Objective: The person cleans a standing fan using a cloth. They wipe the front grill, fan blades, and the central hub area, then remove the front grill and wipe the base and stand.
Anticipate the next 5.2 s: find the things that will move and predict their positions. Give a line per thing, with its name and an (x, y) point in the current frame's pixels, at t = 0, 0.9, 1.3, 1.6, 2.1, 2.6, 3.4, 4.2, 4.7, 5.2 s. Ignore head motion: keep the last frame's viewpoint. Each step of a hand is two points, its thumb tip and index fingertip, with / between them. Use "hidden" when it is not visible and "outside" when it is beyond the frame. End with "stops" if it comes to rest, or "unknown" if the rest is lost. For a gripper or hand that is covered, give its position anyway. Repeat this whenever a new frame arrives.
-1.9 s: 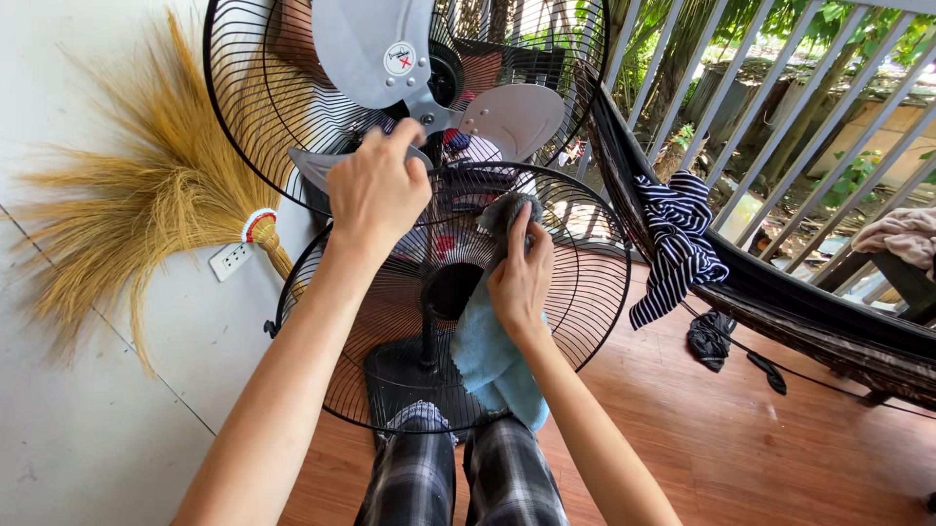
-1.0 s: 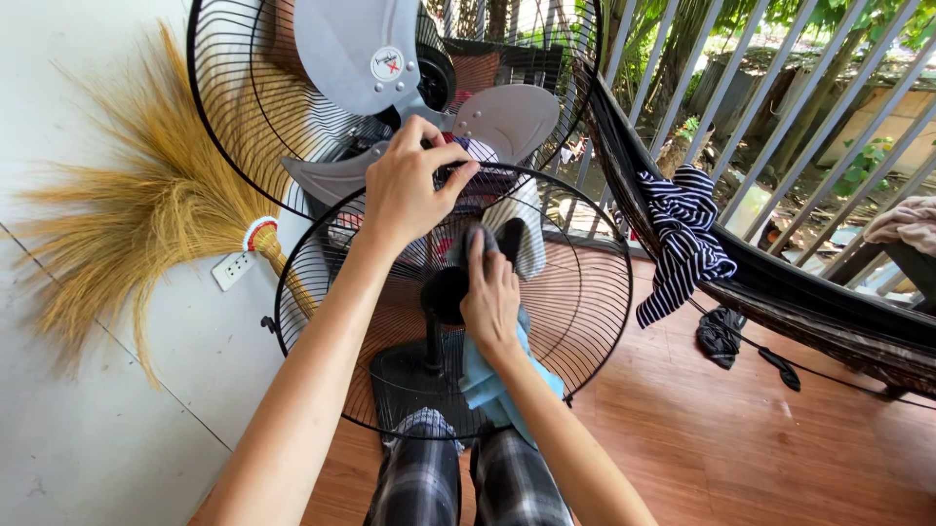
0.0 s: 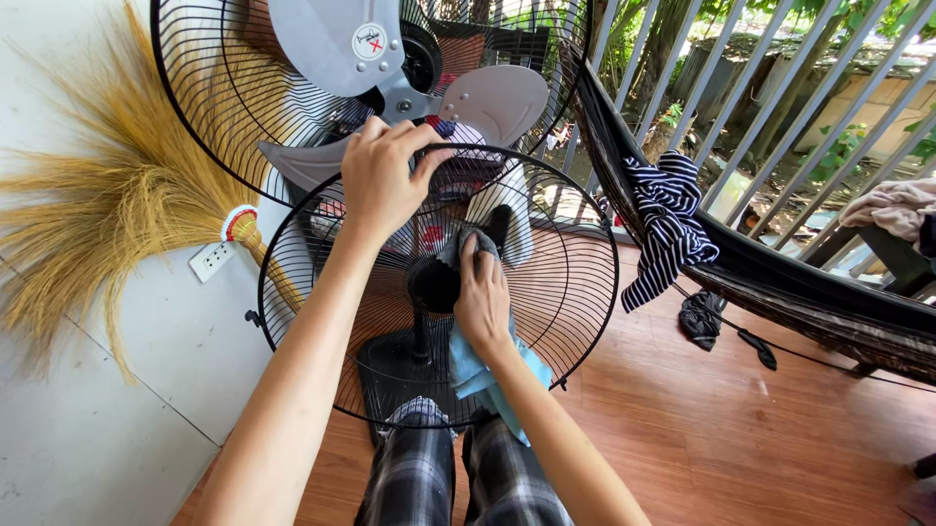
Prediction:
black wire front fan grill: (436, 285) (438, 287) (432, 288) (431, 288) (467, 280) (464, 288) (458, 290) (454, 307) (441, 309) (450, 300)
dirty light blue cloth: (488, 343) (495, 340) (487, 347) (488, 345) (567, 312) (528, 307) (498, 310) (495, 309) (477, 314) (474, 359)
left hand: (450, 152)/(436, 143) (439, 156)/(422, 151) (499, 146)/(451, 138) (508, 188)/(442, 153) (427, 155)/(374, 179) (352, 205)/(334, 216) (345, 202)/(336, 206) (343, 217)/(327, 222) (478, 133)/(420, 185) (498, 151)/(446, 176)
right hand: (469, 284)/(475, 234) (511, 272)/(531, 225) (499, 283)/(519, 236) (500, 279)/(522, 232) (534, 242)/(562, 182) (512, 235)/(526, 175) (515, 224)/(530, 155) (514, 201)/(520, 149) (499, 223)/(509, 151) (474, 292)/(474, 241)

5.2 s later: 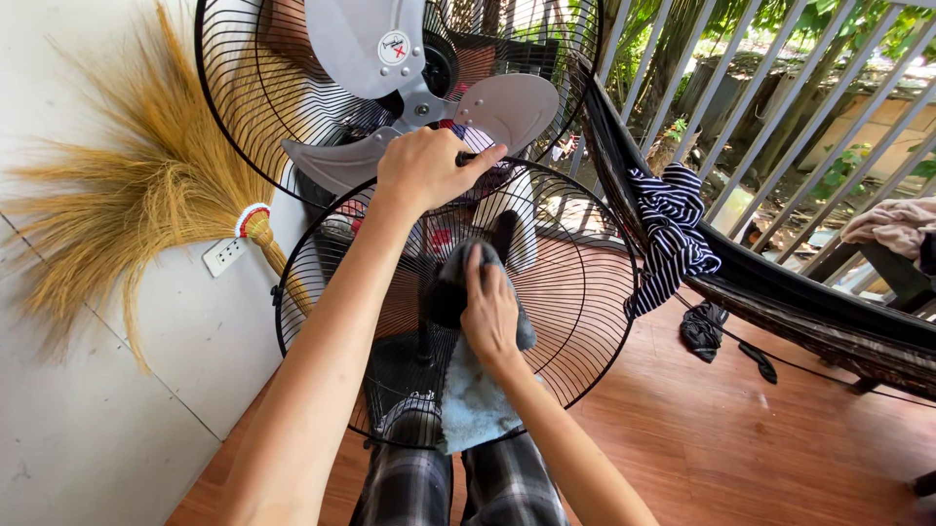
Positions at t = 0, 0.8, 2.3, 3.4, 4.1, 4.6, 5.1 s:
dirty light blue cloth: (477, 358) (491, 362) (457, 388) (461, 410) (468, 416) (470, 422) (471, 414)
left hand: (504, 153)/(453, 177) (499, 157)/(465, 159) (510, 160)/(459, 182) (508, 163)/(450, 185) (507, 165)/(453, 189) (515, 166)/(474, 177) (481, 188)/(446, 157)
right hand: (478, 293)/(479, 242) (522, 286)/(534, 241) (393, 376)/(394, 312) (407, 386)/(415, 328) (414, 392)/(407, 336) (418, 393)/(405, 335) (411, 363)/(400, 318)

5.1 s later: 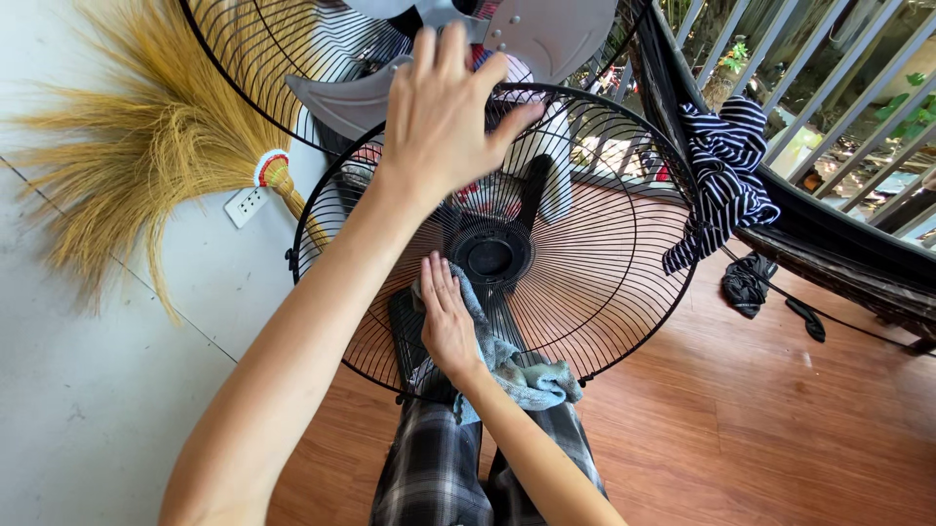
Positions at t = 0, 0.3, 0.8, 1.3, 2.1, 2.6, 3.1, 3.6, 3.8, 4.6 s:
dirty light blue cloth: (499, 359) (498, 354) (495, 346) (479, 348) (494, 361) (484, 366) (481, 366) (506, 381) (510, 383) (491, 378)
left hand: (534, 107)/(493, 67) (441, 108)/(440, 62) (410, 109)/(439, 72) (406, 106)/(433, 59) (400, 124)/(436, 72) (398, 127)/(442, 77) (394, 129)/(433, 71) (388, 129)/(430, 75) (392, 124)/(434, 77) (405, 124)/(447, 76)
right hand: (438, 304)/(428, 257) (437, 308)/(412, 278) (425, 272)/(427, 242) (394, 296)/(388, 262) (416, 307)/(403, 272) (401, 317)/(385, 275) (404, 326)/(380, 285) (447, 340)/(421, 301) (462, 334)/(442, 296) (485, 327)/(458, 295)

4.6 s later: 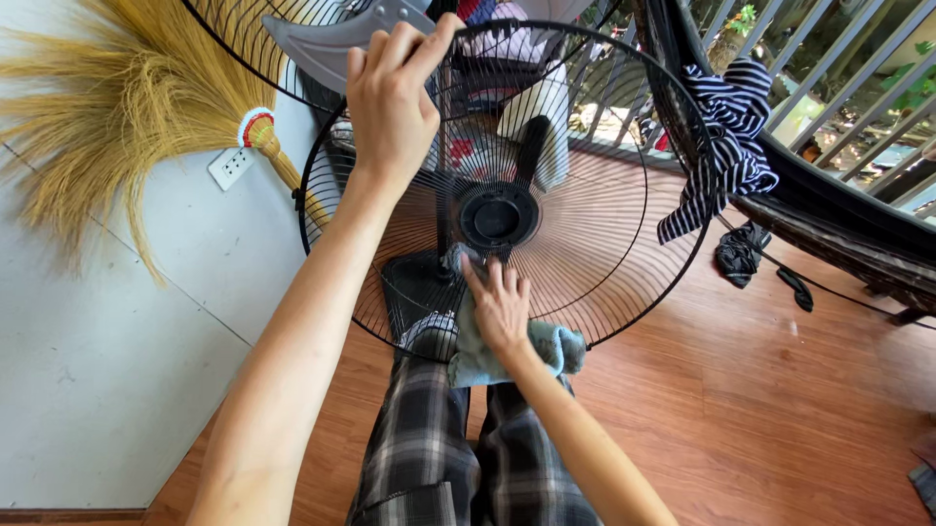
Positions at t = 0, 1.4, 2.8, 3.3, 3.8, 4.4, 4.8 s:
dirty light blue cloth: (494, 339) (503, 330) (510, 327) stops
left hand: (408, 74)/(451, 19) (424, 64)/outside (431, 58)/outside (425, 54)/outside (429, 59)/outside stops
right hand: (489, 289)/(462, 257) (447, 276)/(428, 230) (465, 256)/(471, 207) (458, 267)/(457, 218) (453, 262)/(451, 212) (460, 273)/(448, 225) (461, 255)/(452, 208)

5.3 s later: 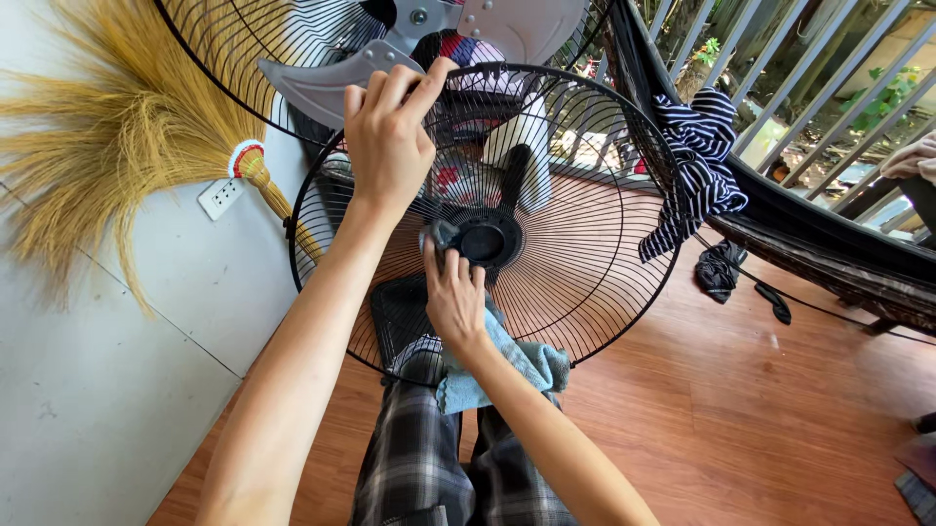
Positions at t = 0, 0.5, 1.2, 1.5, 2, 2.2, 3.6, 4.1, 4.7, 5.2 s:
dirty light blue cloth: (499, 351) (499, 357) (501, 354) (494, 355) (508, 319) (503, 321) (507, 306) (505, 315) (517, 321) (522, 339)
left hand: (409, 107)/(446, 57) (405, 102)/(440, 52) (404, 113)/(442, 62) (398, 111)/(434, 62) (419, 94)/(423, 73) (420, 92)/(427, 69) (425, 90)/(431, 67) (425, 91)/(433, 68) (418, 90)/(426, 65) (408, 83)/(411, 60)
right hand: (441, 284)/(427, 239) (459, 306)/(440, 265) (449, 308)/(435, 263) (420, 325)/(384, 288) (528, 246)/(498, 215) (534, 246)/(497, 217) (479, 223)/(425, 238) (484, 230)/(440, 217) (548, 276)/(553, 219) (523, 298)/(521, 248)

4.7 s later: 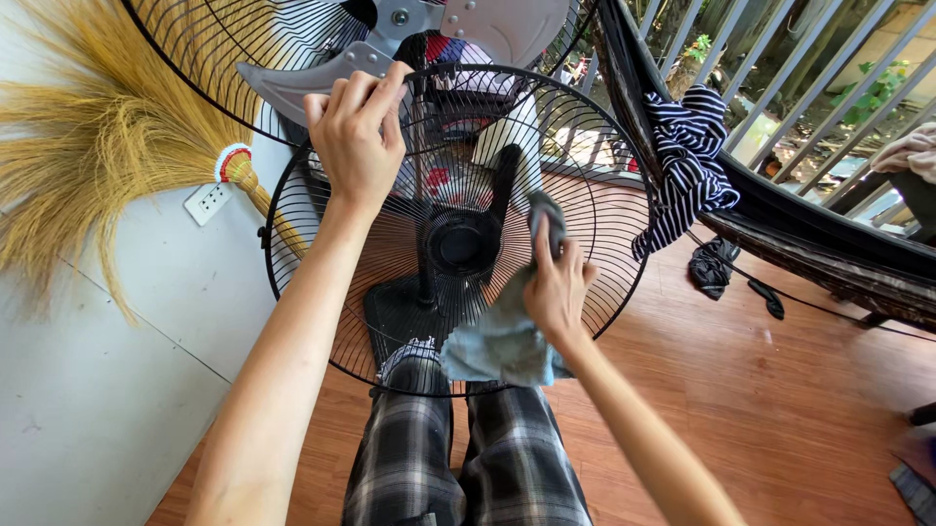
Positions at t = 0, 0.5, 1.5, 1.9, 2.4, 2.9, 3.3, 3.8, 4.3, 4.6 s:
black wire front fan grill: (461, 238) (461, 234) (458, 243) (457, 246) (449, 238) (417, 247) (420, 252) (393, 247) (359, 232) (264, 236)
dirty light blue cloth: (512, 321) (517, 339) (511, 331) (512, 336) (530, 322) (544, 313) (547, 322) (501, 347) (498, 362) (434, 300)
left hand: (401, 89)/(408, 63) (390, 82)/(392, 57) (402, 89)/(409, 68) (400, 91)/(405, 67) (398, 74)/(395, 54) (409, 73)/(371, 45) (373, 37)/(328, 55) (337, 60)/(250, 77) (240, 62)/(249, 52) (83, 4)/(122, 17)
right hand: (542, 274)/(545, 217) (517, 297)/(515, 247) (538, 258)/(508, 219) (523, 271)/(493, 229) (584, 264)/(622, 210) (623, 240)/(676, 188) (625, 255)/(648, 199) (569, 275)/(611, 222) (576, 227)/(539, 169) outside

